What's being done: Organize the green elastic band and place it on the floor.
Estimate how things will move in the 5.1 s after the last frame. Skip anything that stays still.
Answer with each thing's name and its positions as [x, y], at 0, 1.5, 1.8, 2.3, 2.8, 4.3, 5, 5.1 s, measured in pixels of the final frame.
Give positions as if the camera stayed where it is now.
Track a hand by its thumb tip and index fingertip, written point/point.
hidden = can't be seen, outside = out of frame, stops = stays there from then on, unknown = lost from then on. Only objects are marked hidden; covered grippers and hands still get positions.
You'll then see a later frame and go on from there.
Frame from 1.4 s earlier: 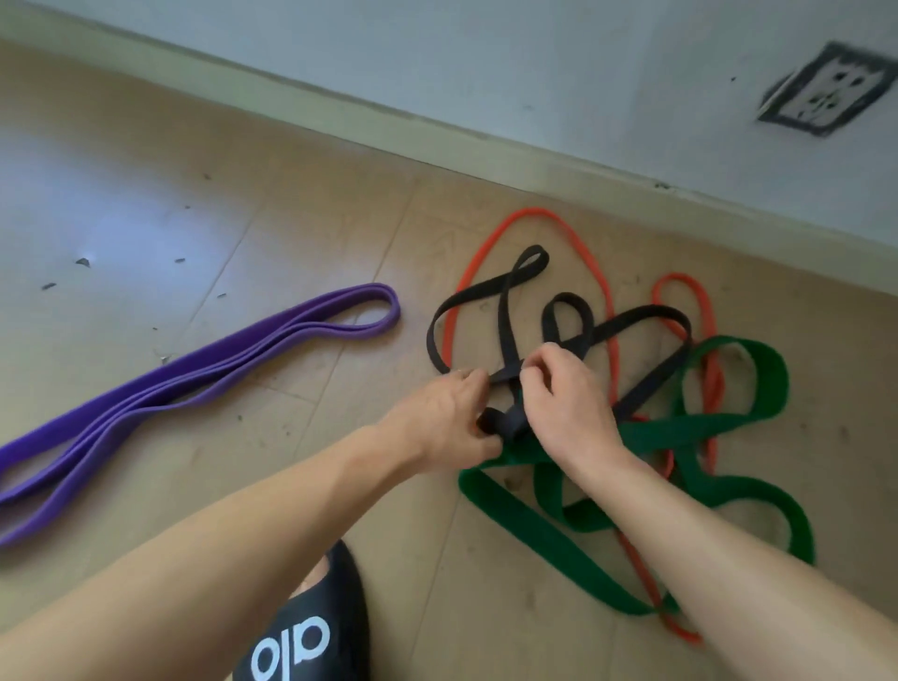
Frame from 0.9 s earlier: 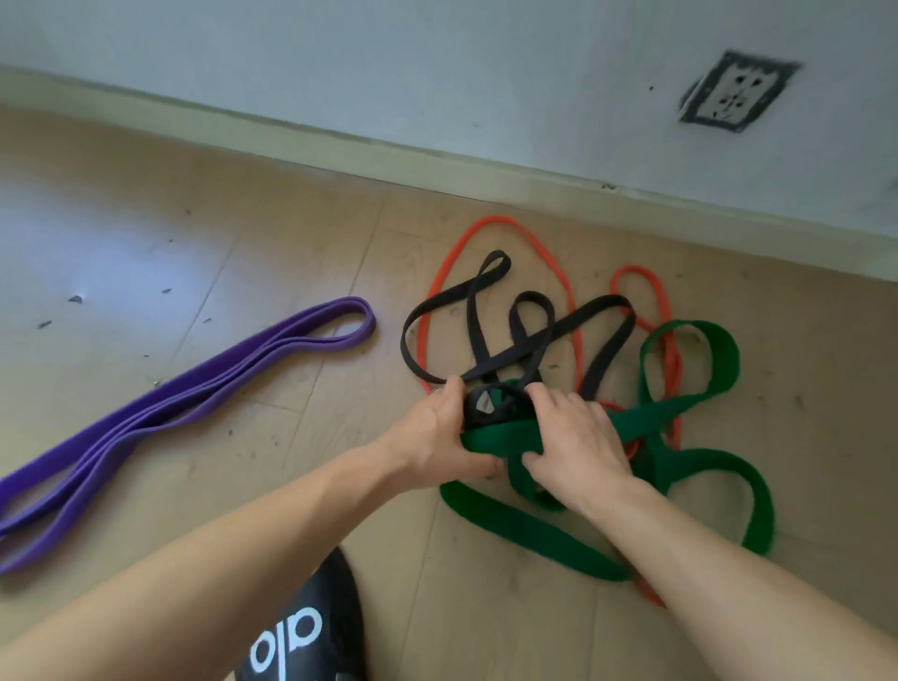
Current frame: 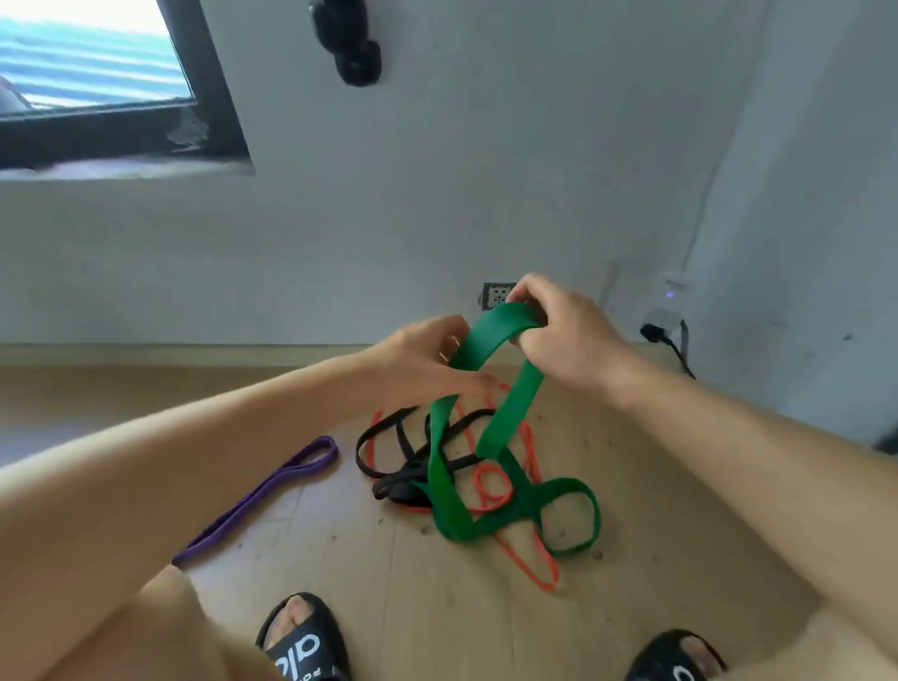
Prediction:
green elastic band: [502, 428] [436, 405] [462, 424] [460, 413] [482, 416] [436, 448] [439, 419] [440, 397]
left hand: [506, 389]/[483, 362] [480, 373]/[469, 360] [494, 380]/[481, 362] [505, 393]/[493, 377] [506, 349]/[507, 343] [484, 350]/[470, 356] [444, 375]/[437, 356] [455, 343]/[451, 329]
right hand: [520, 336]/[509, 321] [542, 295]/[521, 229] [459, 298]/[470, 333] [526, 194]/[534, 225] [460, 268]/[469, 314] [452, 299]/[486, 341] [558, 264]/[564, 314] [546, 287]/[537, 333]

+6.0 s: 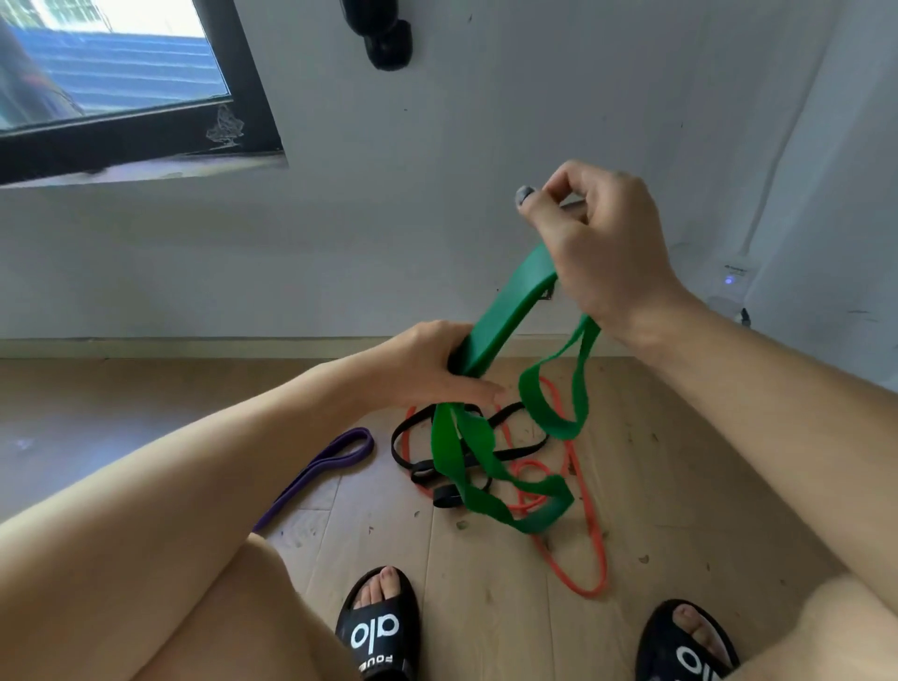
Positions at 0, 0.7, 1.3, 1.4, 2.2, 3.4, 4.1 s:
green elastic band: [477, 351] [491, 427] [500, 306] [505, 294] [483, 316] [529, 410] [562, 401]
left hand: [501, 395]/[471, 374] [496, 336]/[483, 337] [449, 382]/[453, 368] [448, 356]/[446, 344] [471, 373]/[465, 370] [489, 403]/[483, 377] [478, 403]/[480, 381]
right hand: [525, 189]/[550, 229] [452, 270]/[463, 302] [519, 251]/[539, 257] [532, 260]/[546, 285] [478, 267]/[513, 296] [463, 318]/[497, 346] [504, 302]/[537, 334]

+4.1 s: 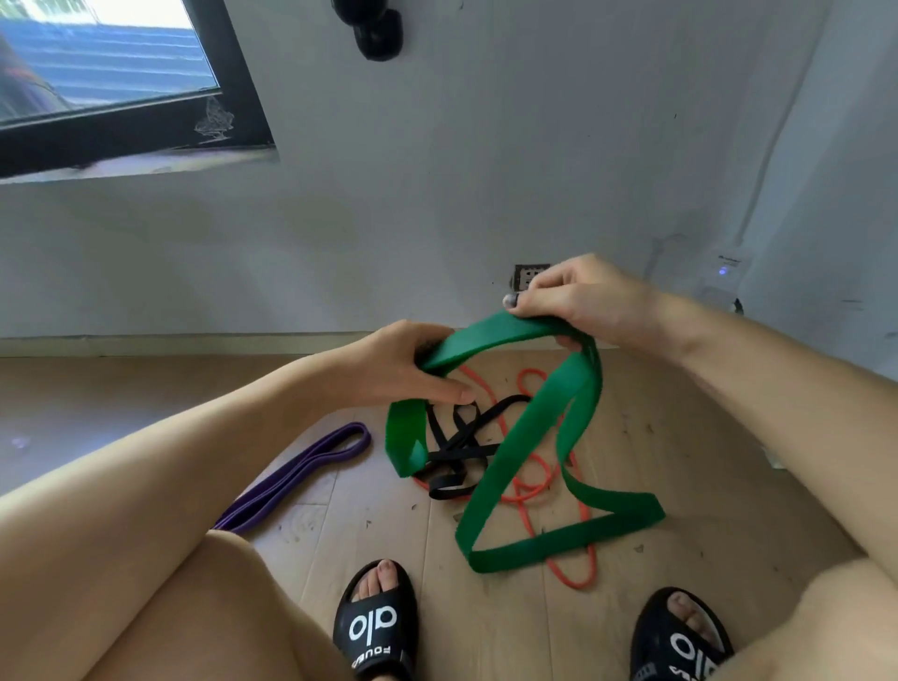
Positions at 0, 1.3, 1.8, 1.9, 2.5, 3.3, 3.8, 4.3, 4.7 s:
green elastic band: [554, 393] [547, 386] [581, 406] [571, 433] [509, 349] [516, 419] [496, 312] [471, 328] [473, 325]
left hand: [471, 397]/[472, 374] [442, 397]/[446, 384] [400, 397]/[399, 368] [418, 422]/[424, 356] [467, 336]/[457, 331] [486, 355]/[468, 351] [471, 392]/[473, 348] [459, 354]/[443, 340] [419, 373]/[421, 361]
right hand: [496, 295]/[529, 326] [515, 257]/[528, 275] [515, 309]/[536, 324] [495, 329]/[523, 347] [518, 400]/[512, 372] [519, 396]/[492, 350] [505, 334]/[492, 289] [515, 371]/[493, 340] [518, 344]/[508, 316]

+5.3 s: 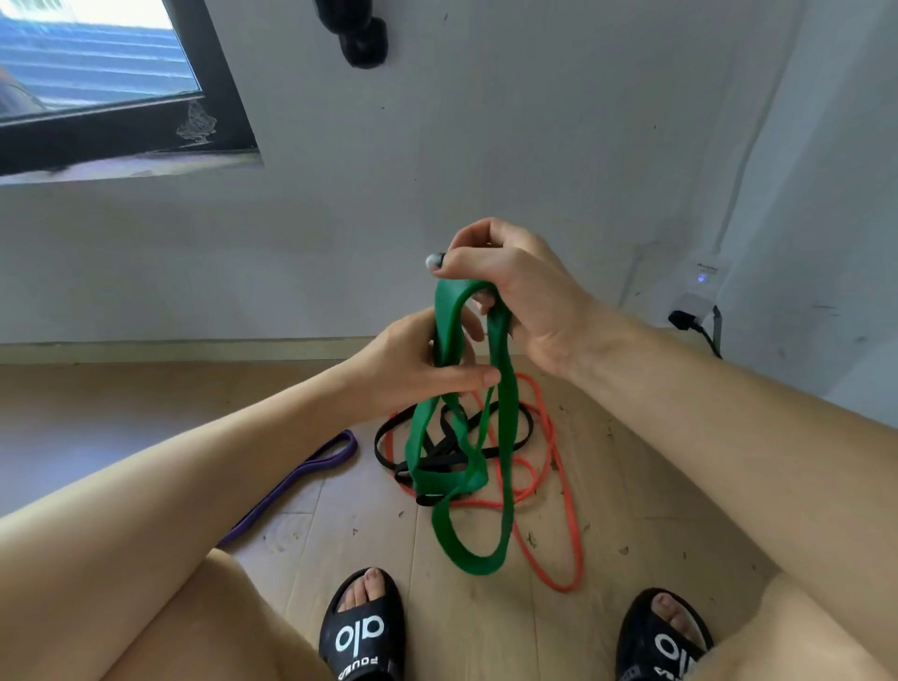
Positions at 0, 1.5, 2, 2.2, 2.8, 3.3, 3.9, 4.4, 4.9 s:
green elastic band: [449, 330] [443, 317] [468, 397] [468, 347] [446, 361] [429, 443] [418, 364] [415, 366] [414, 347]
left hand: [496, 375]/[483, 340] [482, 372]/[476, 348] [505, 355]/[494, 344] [495, 388]/[467, 375] [446, 399]/[438, 391] [443, 408]/[453, 388] [410, 412]/[404, 398] [415, 413]/[426, 382] [414, 403]/[422, 376]
right hand: [430, 271]/[448, 261] [420, 269]/[434, 268] [424, 258]/[439, 236] [469, 218]/[492, 208] [583, 254]/[586, 258] [432, 415]/[409, 356] [468, 358]/[443, 346] [466, 335]/[452, 336] [464, 327]/[443, 321]

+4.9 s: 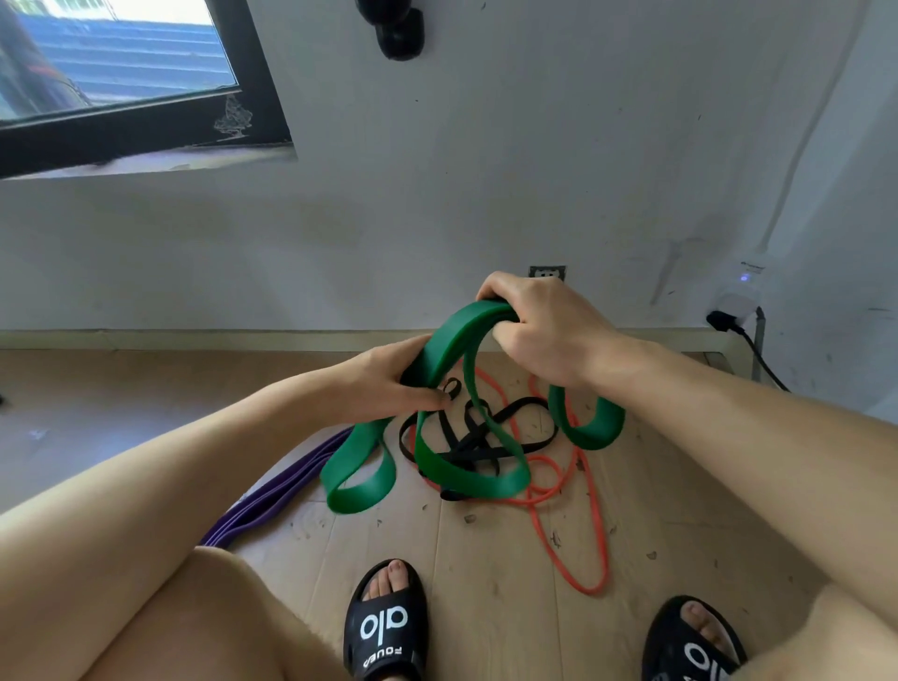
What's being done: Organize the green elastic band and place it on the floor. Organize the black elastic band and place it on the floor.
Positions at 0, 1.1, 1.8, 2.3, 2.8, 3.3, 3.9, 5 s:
green elastic band: [449, 344] [450, 351] [290, 455] [262, 543] [282, 526] [272, 538] [271, 537] [339, 503]
left hand: [447, 400]/[456, 373] [460, 407]/[443, 390] [246, 539]/[251, 513] [215, 631]/[203, 610] [232, 636]/[213, 598] [199, 649]/[185, 642] [195, 677]/[179, 661] [329, 506]/[316, 482]
right hand: [501, 325]/[479, 318] [499, 318]/[477, 313] [378, 417]/[369, 416] [330, 501]/[325, 500] [359, 509]/[343, 472] [348, 487]/[341, 482] [354, 490]/[348, 473] [396, 447]/[394, 429]

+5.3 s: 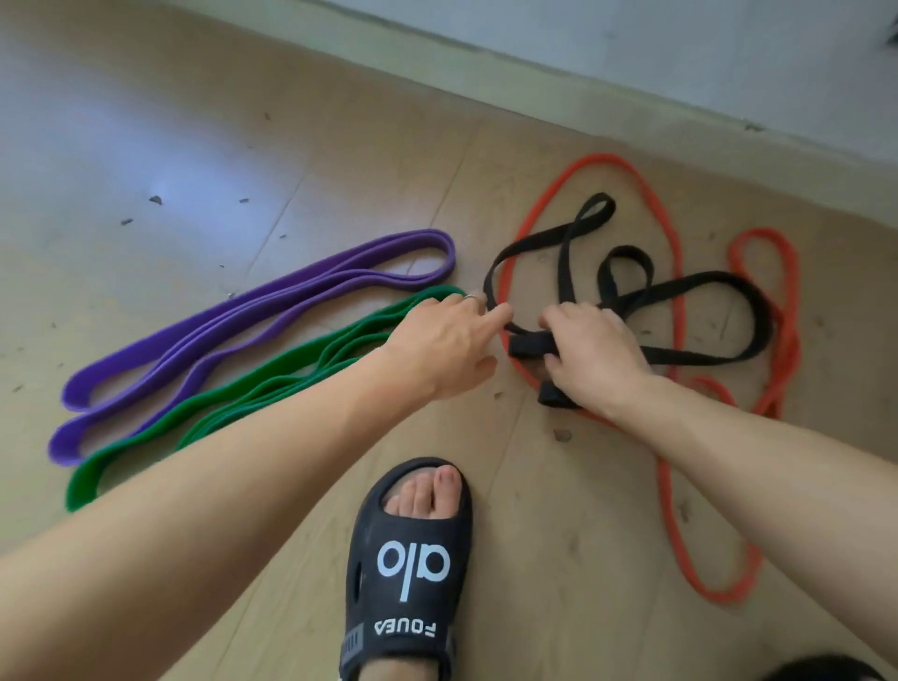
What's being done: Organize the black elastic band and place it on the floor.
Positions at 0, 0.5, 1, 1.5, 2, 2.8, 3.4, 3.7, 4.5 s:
black elastic band: [617, 302] [644, 327] outside outside outside outside outside outside hidden
left hand: [498, 351]/[505, 306] [735, 310]/[724, 258] unknown
right hand: [543, 348]/[539, 319] [800, 301]/[777, 282] unknown

